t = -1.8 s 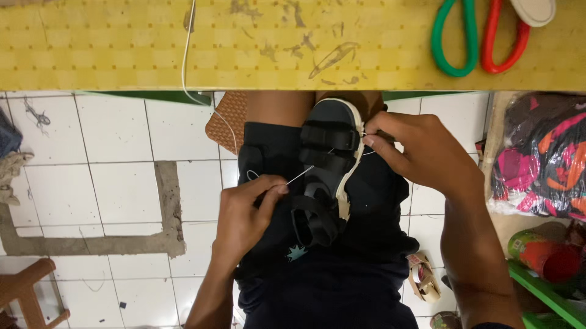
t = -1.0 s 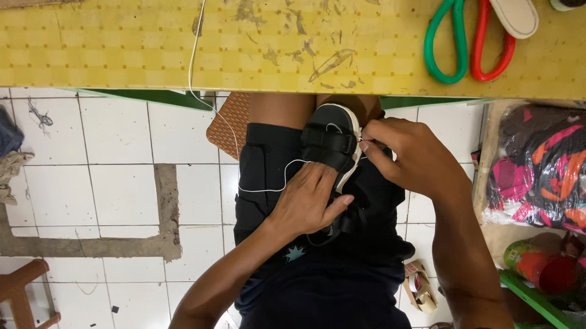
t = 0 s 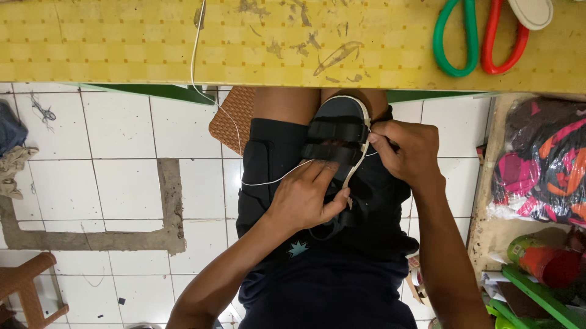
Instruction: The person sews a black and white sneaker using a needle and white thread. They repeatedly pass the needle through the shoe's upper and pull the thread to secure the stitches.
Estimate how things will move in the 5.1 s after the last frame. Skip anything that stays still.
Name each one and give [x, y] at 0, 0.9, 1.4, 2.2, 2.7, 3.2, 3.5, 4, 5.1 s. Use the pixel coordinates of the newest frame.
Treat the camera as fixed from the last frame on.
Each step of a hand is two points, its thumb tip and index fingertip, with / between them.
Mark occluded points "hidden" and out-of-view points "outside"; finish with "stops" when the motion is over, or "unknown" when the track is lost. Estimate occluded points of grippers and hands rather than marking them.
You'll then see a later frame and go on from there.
black sandal with white sole: [337, 161] [335, 168] [339, 172] [329, 175] [324, 176] [324, 176] [318, 176] [313, 174] [321, 173]
white thread: [286, 175] [283, 163] [283, 162] [276, 169] [273, 171] [267, 173] [265, 175] [276, 167] [280, 170]
sewing awl needle with dark handle: [388, 143] [403, 178] hidden hidden [392, 190] hidden hidden hidden hidden
left hand: [350, 192]/[339, 165] [325, 171]/[328, 162] [319, 176]/[327, 177] [292, 187]/[308, 180] [294, 185]/[306, 184] [288, 187]/[302, 186] [217, 189]/[228, 194] [276, 181]/[276, 161] [311, 180]/[315, 160]
right hand: [367, 131]/[371, 134] [428, 159]/[424, 158] [395, 159]/[387, 162] [376, 190]/[360, 149] [369, 194]/[358, 150] [341, 176]/[366, 121] [328, 166]/[360, 173] [319, 165]/[331, 129] [325, 161]/[346, 163]

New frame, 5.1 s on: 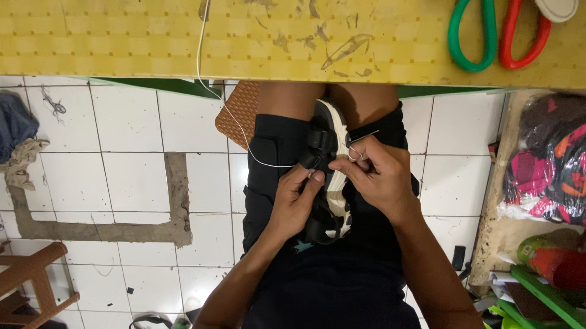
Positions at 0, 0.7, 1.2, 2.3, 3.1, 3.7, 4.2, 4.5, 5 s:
black sandal with white sole: [328, 170] [329, 171] [329, 169] [334, 163] [335, 161] [334, 162] [335, 161] [339, 160] [341, 161]
white thread: [286, 166] [278, 176] [280, 159] stops
sewing awl needle with dark handle: hidden [380, 169] [381, 165] [386, 164] [384, 156] [381, 153] [380, 141] stops
left hand: [318, 176]/[322, 156] [293, 183]/[308, 190] [361, 216]/[331, 164] [345, 192]/[336, 147] [344, 190]/[338, 143] [338, 193]/[340, 153] [339, 200]/[343, 153] [342, 202]/[346, 160] [340, 202]/[346, 161]
right hand: [333, 158]/[354, 160] [347, 158]/[357, 160] [361, 155]/[358, 156] [369, 156]/[361, 146] [369, 147]/[358, 145] [368, 147]/[362, 144] [372, 140]/[344, 122] [368, 140]/[353, 125] [367, 139]/[358, 124]

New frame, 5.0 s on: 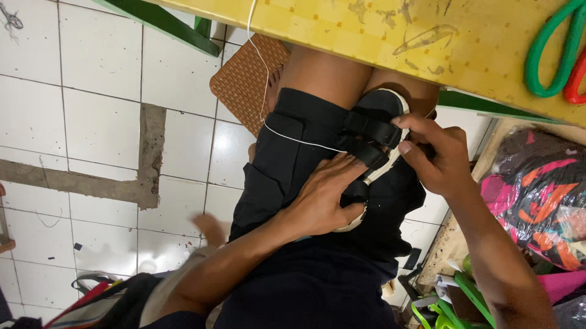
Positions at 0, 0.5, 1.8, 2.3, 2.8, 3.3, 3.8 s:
black sandal with white sole: [371, 158] [371, 157] [372, 166] [368, 170] [370, 171] [367, 170] [373, 168]
white thread: [309, 143] [309, 143] [298, 147] [295, 148] [299, 148] stops
sewing awl needle with dark handle: [421, 144] [422, 141] [425, 140] [431, 150] stops
left hand: [360, 201]/[379, 160] [363, 208]/[379, 171] [374, 156]/[382, 141] [376, 155]/[377, 154] [370, 156]/[388, 147] [365, 162]/[395, 146] [385, 157]/[398, 139]
right hand: [402, 141]/[398, 123] [408, 135]/[404, 118] [409, 142]/[406, 116] [408, 149]/[416, 149] [410, 149]/[415, 151] [411, 151]/[417, 153] [413, 137]/[428, 152]

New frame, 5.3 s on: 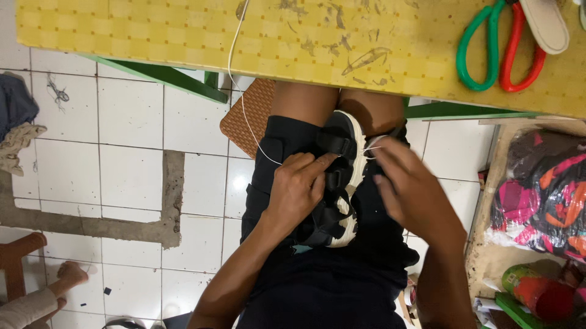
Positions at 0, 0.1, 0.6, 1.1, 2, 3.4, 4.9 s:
black sandal with white sole: [337, 179] [338, 178] [337, 176] [334, 175] [337, 175] [336, 172] [344, 170]
white thread: [275, 162] [276, 162] [312, 158] [314, 161] [320, 153] [307, 143] [307, 143]
left hand: [320, 165]/[337, 156] [317, 167]/[336, 153] [287, 166]/[300, 162] [273, 164]/[264, 174] [321, 163]/[339, 157] [334, 202]/[334, 168] [352, 183]/[350, 151]
right hand: [383, 176]/[373, 152] [419, 160]/[426, 133] [354, 168]/[380, 174] [347, 171]/[359, 140] [349, 169]/[363, 172] [382, 166]/[373, 159] [378, 161]/[367, 154]

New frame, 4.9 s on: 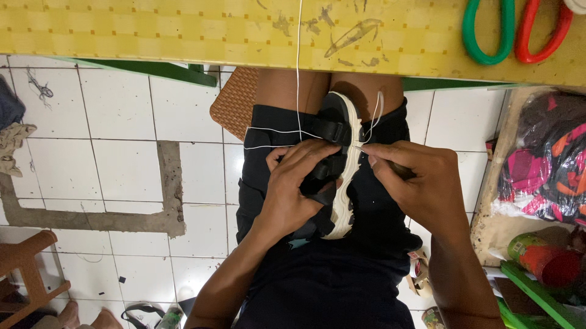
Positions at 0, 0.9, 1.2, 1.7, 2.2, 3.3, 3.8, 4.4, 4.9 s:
white thread: [295, 135] [295, 135] [295, 135] [295, 135] [295, 135] [276, 139] [288, 134] [296, 140] [297, 137]
sewing awl needle with dark handle: [389, 163] [388, 154] [386, 144] [385, 144] [382, 144] [387, 145] [385, 146] [390, 149] [416, 136]
left hand: [345, 180]/[340, 145] [338, 179]/[343, 149] [331, 186]/[344, 150] [332, 186]/[344, 149] [336, 183]/[344, 148] [336, 151]/[332, 153] [333, 154]/[351, 141] [346, 155]/[355, 144] [356, 158]/[354, 134]
right hand: [372, 155]/[360, 148] [376, 155]/[368, 128] [372, 146]/[347, 117] [367, 143]/[352, 119] [363, 142]/[353, 122] [373, 146]/[382, 145] [371, 144]/[381, 146] [372, 136]/[375, 143] [404, 130]/[414, 136]

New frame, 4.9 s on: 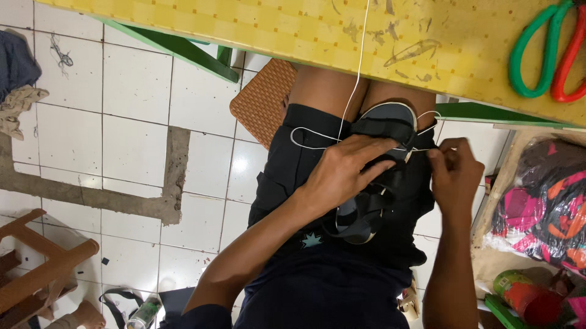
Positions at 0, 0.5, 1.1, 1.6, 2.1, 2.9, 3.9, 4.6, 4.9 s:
black sandal with white sole: [377, 173] [373, 173] [375, 177] [373, 174] [364, 176] [360, 173] [362, 175] [361, 176] [358, 177]
white thread: [331, 139] [334, 128] [338, 133] [339, 133] [333, 134] [336, 147] [347, 138] [344, 137] [337, 153]
sewing awl needle with dark handle: [443, 155] [413, 190] [436, 184] hidden hidden hidden hidden hidden [407, 183]
left hand: [391, 165]/[395, 142] [379, 157]/[389, 155] [369, 158]/[391, 152] [368, 159]/[391, 149] [347, 163]/[370, 149] [288, 144]/[299, 153] [354, 159]/[371, 155] [351, 160]/[373, 155] [334, 160]/[330, 165]
right hand: [432, 148]/[440, 156] [431, 171]/[424, 175] [423, 173]/[417, 170] [411, 154]/[412, 148] [437, 185]/[407, 179] [376, 169]/[402, 189] [376, 170]/[386, 171] [375, 170]/[393, 168] [384, 175]/[394, 172]

